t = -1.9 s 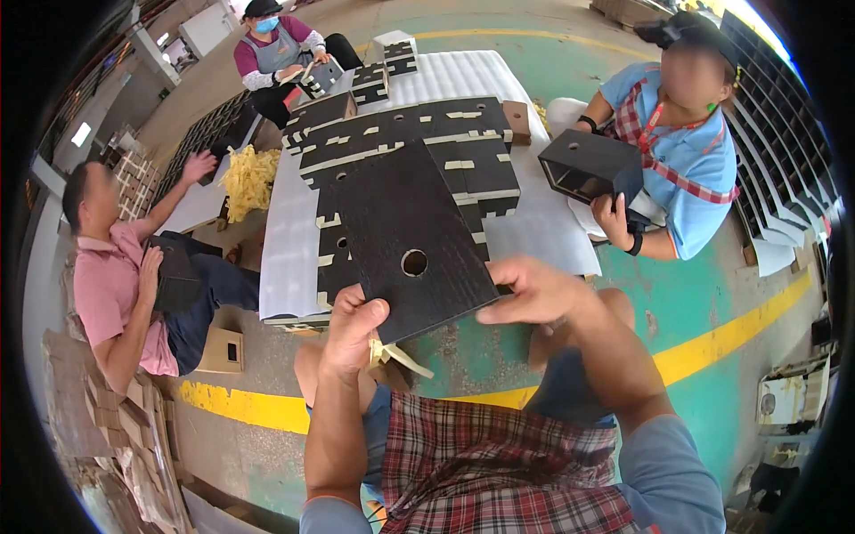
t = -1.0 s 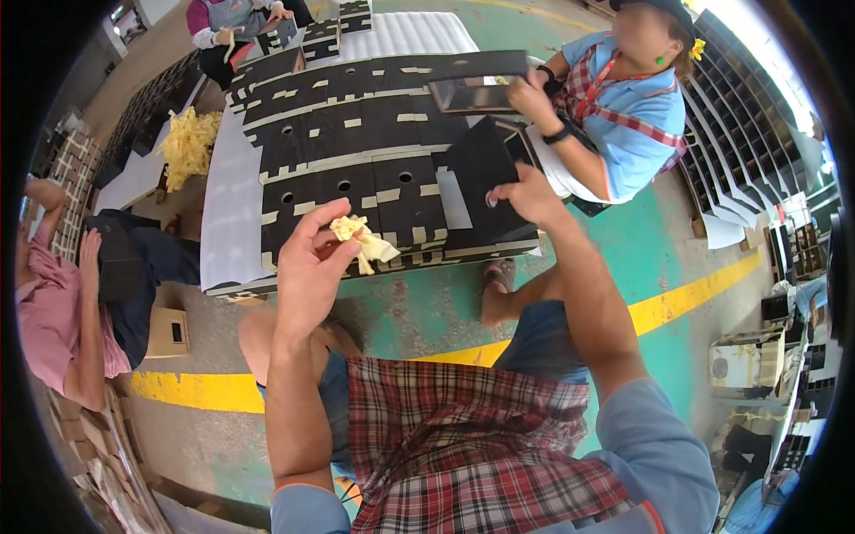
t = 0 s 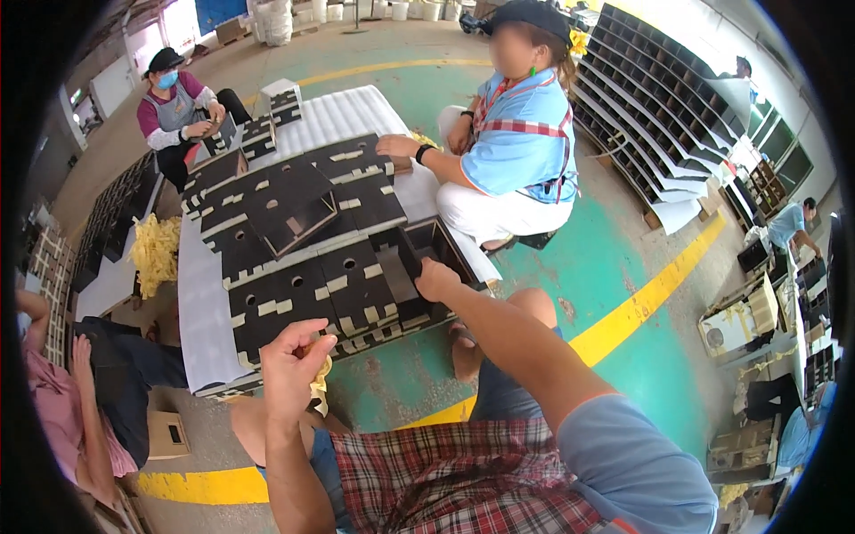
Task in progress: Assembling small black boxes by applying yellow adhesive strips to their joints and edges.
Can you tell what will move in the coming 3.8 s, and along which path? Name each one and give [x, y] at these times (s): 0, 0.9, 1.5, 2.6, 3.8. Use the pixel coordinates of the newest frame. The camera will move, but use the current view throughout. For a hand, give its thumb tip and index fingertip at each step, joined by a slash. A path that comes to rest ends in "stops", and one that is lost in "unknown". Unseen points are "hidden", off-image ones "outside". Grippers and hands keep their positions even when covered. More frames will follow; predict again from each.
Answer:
crumpled wad of yellow tape: [319, 380] [310, 305] [337, 308] [352, 332] [368, 323]
left hand: [331, 342]/[322, 324] [293, 307]/[261, 282] [323, 312]/[307, 285] [307, 300]/[303, 288] [354, 310]/[349, 295]
right hand: [421, 278]/[426, 268] [349, 326]/[334, 305] [356, 293]/[348, 293] [365, 294]/[362, 289] [367, 283]/[362, 283]

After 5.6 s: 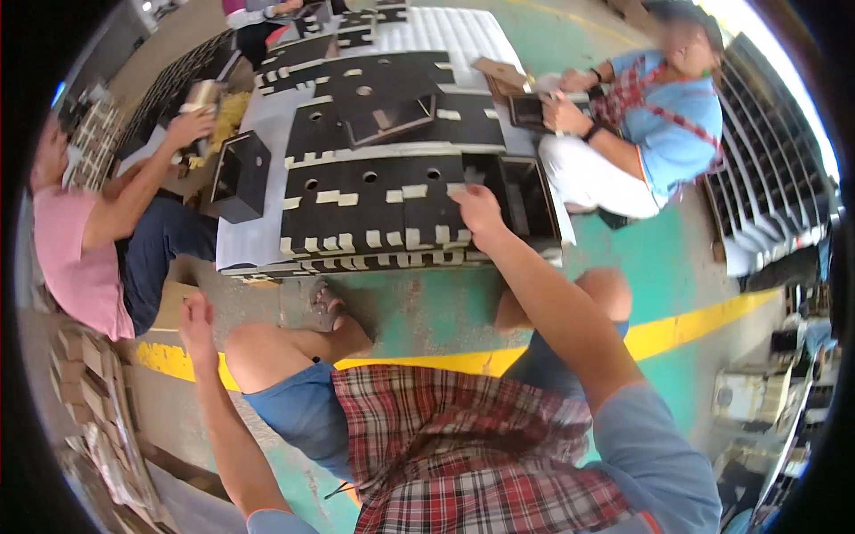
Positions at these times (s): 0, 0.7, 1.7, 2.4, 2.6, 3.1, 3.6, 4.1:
taped black box with brown panel: [433, 200] [433, 200] [433, 200] [443, 181] [438, 184] [456, 187] [508, 158] [433, 163]
strip of yellow masking tape: hidden hidden hidden hidden hidden hidden [439, 169] [377, 181]
left hand: [197, 298]/[201, 296] [390, 113]/[379, 83] [408, 271]/[418, 219] [452, 193]/[441, 174] [445, 190]/[432, 172] [464, 182]/[426, 156] [423, 148]/[390, 94] [326, 132]/[366, 122]
right hand: [452, 191]/[467, 187] [524, 184]/[522, 161] [458, 173]/[476, 167] [456, 193]/[457, 210] [446, 205]/[452, 225] [454, 209]/[463, 225] [497, 130]/[485, 138] [463, 146]/[413, 162]

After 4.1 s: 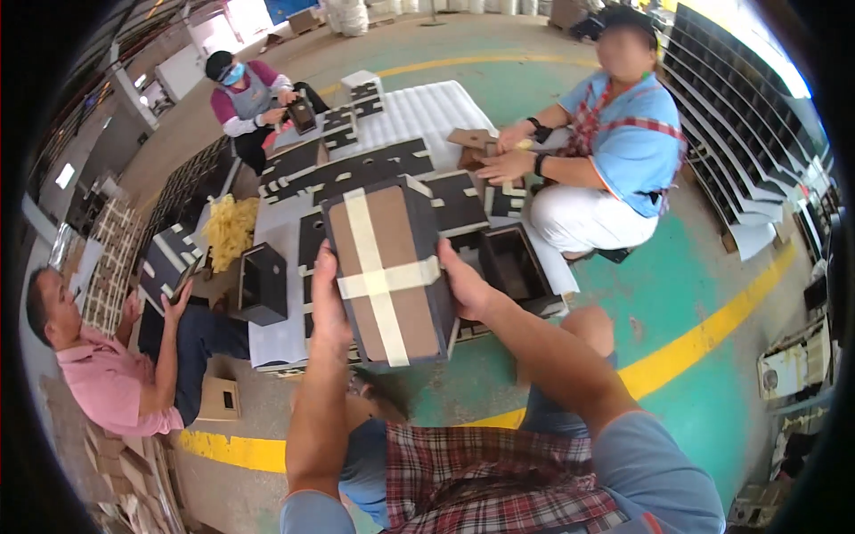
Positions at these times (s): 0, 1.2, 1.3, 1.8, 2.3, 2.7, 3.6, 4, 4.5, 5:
taped black box with brown panel: [387, 274] [431, 240] [444, 239] [437, 222] [426, 242] [421, 250] [446, 281] [441, 285] [450, 281] [454, 280]
strip of yellow masking tape: [375, 280] [428, 240] [448, 235] [438, 215] [400, 236] [423, 244] [448, 291] [450, 298] [484, 279] [487, 281]
left hand: [324, 253]/[357, 235] [354, 245]/[371, 219] [373, 275]/[382, 227] [434, 298]/[396, 224] [382, 294]/[364, 231] [403, 306]/[382, 241] [430, 306]/[395, 236] [427, 299]/[393, 234] [457, 330]/[418, 254] [459, 326]/[431, 265]
right hand: [440, 237]/[408, 256] [525, 203]/[470, 216] [527, 204]/[473, 216] [518, 203]/[462, 211] [490, 217]/[449, 225] [482, 219]/[450, 231] [506, 230]/[455, 225] [478, 240]/[471, 204] [524, 212]/[473, 217] [530, 213]/[475, 221]

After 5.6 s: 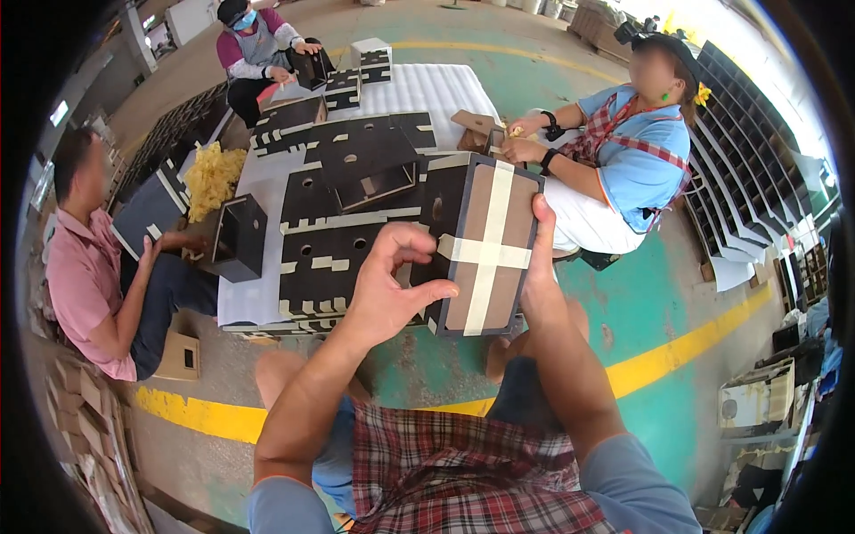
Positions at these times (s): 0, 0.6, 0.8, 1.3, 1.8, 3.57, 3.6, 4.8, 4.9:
taped black box with brown panel: [478, 244] [464, 253] [465, 245] [460, 248] [439, 222] [427, 244] [426, 243] [433, 244] [434, 241]
strip of yellow masking tape: [490, 252] [470, 260] [465, 248] [456, 255] [440, 240] [425, 294] stops
left hand: [454, 291]/[430, 242] [416, 253]/[411, 238] [390, 246]/[378, 230] [409, 253]/[401, 241] [460, 299]/[465, 296] [363, 235]/[369, 224] [363, 238]/[368, 226] [416, 280]/[381, 236] [413, 272]/[380, 231]
right hand: [542, 197]/[483, 194] [521, 195]/[469, 198] [518, 191]/[472, 192] [505, 201]/[479, 194] [480, 197]/[492, 171] [433, 285]/[456, 193] [434, 284]/[457, 194] [433, 287]/[454, 199] [438, 282]/[462, 195]

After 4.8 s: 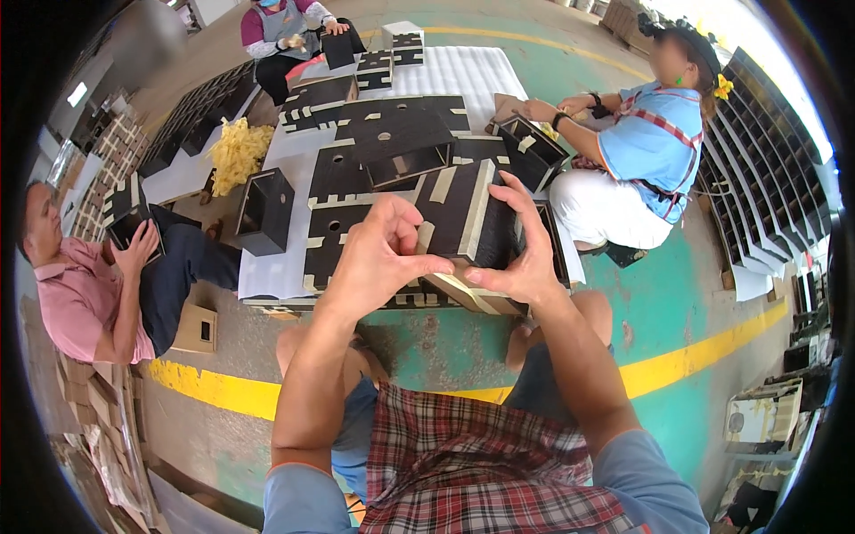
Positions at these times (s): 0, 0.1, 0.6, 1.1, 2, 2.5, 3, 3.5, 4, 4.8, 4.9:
taped black box with brown panel: [468, 234] [469, 230] [471, 231] [472, 232] [463, 240] [457, 240] [457, 239] [447, 257] [462, 244] [495, 209] [489, 213]
strip of yellow masking tape: [458, 284] [460, 280] [464, 273] [458, 269] [449, 278] [438, 286] [445, 283] [438, 290] [460, 264] [506, 299] [484, 277]
left hand: [448, 268]/[415, 221] [445, 261]/[415, 216] [436, 249]/[427, 211] [420, 238]/[410, 220] [401, 223]/[407, 212] [406, 240]/[407, 226] [401, 239]/[395, 211] [386, 241]/[379, 207] [407, 234]/[404, 229] [470, 280]/[471, 278] [444, 238]/[450, 245]
right hand: [464, 277]/[492, 189] [470, 272]/[501, 186] [474, 266]/[508, 182] [478, 267]/[508, 182] [469, 276]/[497, 188] [459, 284]/[478, 196] [465, 281]/[483, 190] [464, 285]/[475, 195] [474, 228]/[489, 174] [543, 164]/[543, 162] [534, 165]/[538, 160]

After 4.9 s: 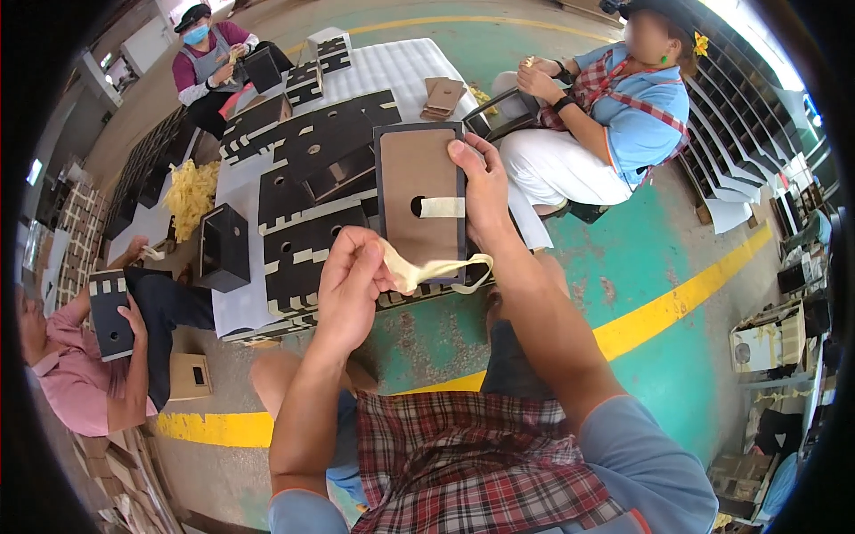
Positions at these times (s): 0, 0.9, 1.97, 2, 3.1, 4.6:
strip of yellow masking tape: [421, 271] [399, 287] hidden hidden [416, 281] [390, 323]
left hand: [371, 242]/[380, 247] [409, 229]/[397, 225] [509, 404]/[505, 400] [512, 408]/[507, 405] [432, 294]/[424, 267] [410, 278]/[389, 264]
right hand: [453, 145]/[464, 138] [421, 163]/[452, 141] [458, 148]/[467, 146] [465, 143]/[472, 142] [468, 144]/[472, 143] [458, 154]/[470, 144]

